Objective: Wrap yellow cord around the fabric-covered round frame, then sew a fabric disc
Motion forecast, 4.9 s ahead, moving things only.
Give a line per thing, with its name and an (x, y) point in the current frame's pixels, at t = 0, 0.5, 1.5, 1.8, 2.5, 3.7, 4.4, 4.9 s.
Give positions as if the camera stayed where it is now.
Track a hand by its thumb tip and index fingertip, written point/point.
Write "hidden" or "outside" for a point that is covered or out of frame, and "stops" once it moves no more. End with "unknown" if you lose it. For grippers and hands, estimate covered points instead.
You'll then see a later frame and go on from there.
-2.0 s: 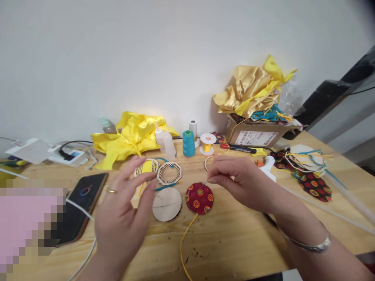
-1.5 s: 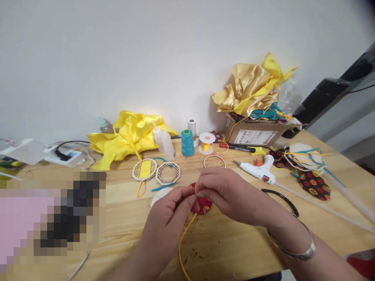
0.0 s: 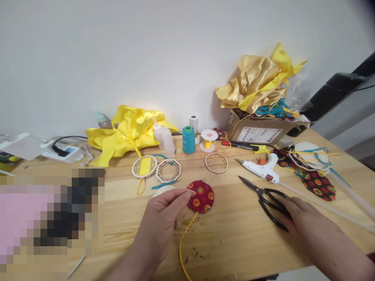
black scissors: (267, 198) (273, 200) (234, 241) (231, 237) (225, 229) (225, 229) (227, 249) (272, 209)
thin teal thread with needle: (193, 192) (189, 192) (189, 191) (192, 193) (192, 195) (192, 194) (185, 191) (182, 188)
left hand: (192, 193)/(194, 193) (182, 187)/(193, 193) (188, 192)/(190, 193) (193, 193)/(194, 198) (192, 196)/(196, 202) (195, 197)/(197, 202) (184, 191)/(188, 192) (175, 186)/(186, 189)
right hand: (276, 208)/(271, 199) (275, 212)/(275, 212) (244, 255)/(230, 268) unknown

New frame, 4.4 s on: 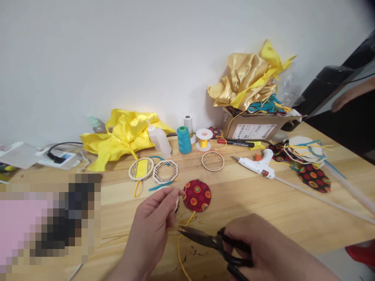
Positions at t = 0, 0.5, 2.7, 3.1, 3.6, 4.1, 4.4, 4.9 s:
black scissors: (223, 246) (269, 204) stops
thin teal thread with needle: (180, 190) (178, 188) (192, 159) (192, 190) (191, 191) (198, 187) (200, 186) (197, 191)
left hand: (179, 190)/(183, 192) (170, 186)/(181, 189) (167, 189)/(178, 191) (185, 192)/(187, 196) (188, 187)/(190, 192) (185, 190)/(190, 192) (184, 192)/(191, 193) (194, 196)/(199, 198)
right hand: (228, 263)/(239, 265) (275, 211)/(276, 214) (198, 146)/(207, 154) (198, 185)/(204, 194) (197, 193)/(196, 201) (206, 179)/(209, 186) (210, 174)/(212, 181) (202, 185)/(202, 191)

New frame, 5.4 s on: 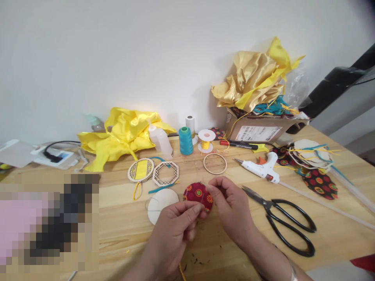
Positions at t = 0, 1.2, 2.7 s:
thin teal thread with needle: (203, 198) (189, 200) (200, 205)
left hand: (202, 204)/(205, 210) (189, 193)/(193, 193) (202, 208)/(208, 213)
right hand: (210, 187)/(209, 193) (197, 210)/(194, 214) (200, 204)/(205, 208)

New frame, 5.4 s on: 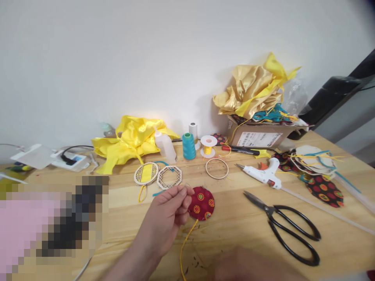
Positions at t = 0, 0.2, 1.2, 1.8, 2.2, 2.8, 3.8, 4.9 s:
thin teal thread with needle: (188, 190) (198, 193) (179, 161) (201, 172) (194, 210) (194, 214) (205, 204) (200, 208)
left hand: (190, 189)/(193, 194) (193, 191)/(195, 197) (184, 179)/(186, 184) (184, 195)/(187, 202) (198, 209)/(196, 227) (198, 216)/(196, 238) (177, 218)/(179, 189) (203, 205)/(204, 220)

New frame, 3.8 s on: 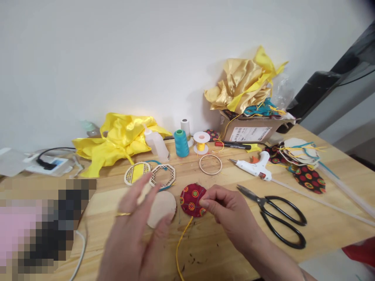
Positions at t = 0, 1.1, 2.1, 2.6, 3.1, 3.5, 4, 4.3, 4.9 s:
black scissors: (270, 208) (270, 208) (267, 209) (240, 234) (221, 231) (219, 230) (219, 231) (247, 238) (269, 213)
thin teal thread with needle: (199, 202) (194, 206) (193, 204) (191, 204) (189, 210) (189, 210) (184, 210) (176, 198) (194, 207)
left hand: (171, 219)/(172, 189) (197, 203)/(199, 218) (194, 206)/(193, 209) (192, 207)/(192, 209) (196, 212)/(197, 211) (196, 212)/(200, 211) (192, 210)/(194, 211) (172, 196)/(181, 197) (168, 195)/(197, 202)
right hand: (201, 202)/(202, 208) (198, 208)/(196, 214) (279, 218)/(271, 204) (244, 257)/(238, 247) (211, 257)/(227, 249) (207, 252)/(216, 250) (214, 254)/(221, 260) (258, 248)/(254, 248) (208, 211)/(197, 198)

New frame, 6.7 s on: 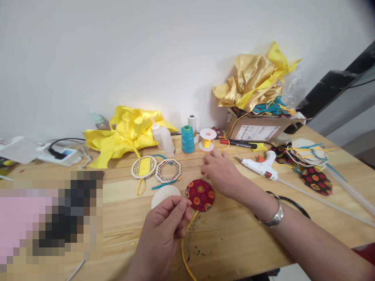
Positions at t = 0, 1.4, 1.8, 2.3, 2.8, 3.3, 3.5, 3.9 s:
thin teal thread with needle: (195, 190) (189, 55) (187, 186) (195, 197) stops
left hand: (191, 202)/(191, 207) (187, 203)/(187, 212) (184, 193)/(186, 195) (194, 194)/(201, 196) (193, 193)/(198, 193) (191, 192)/(194, 193) stops

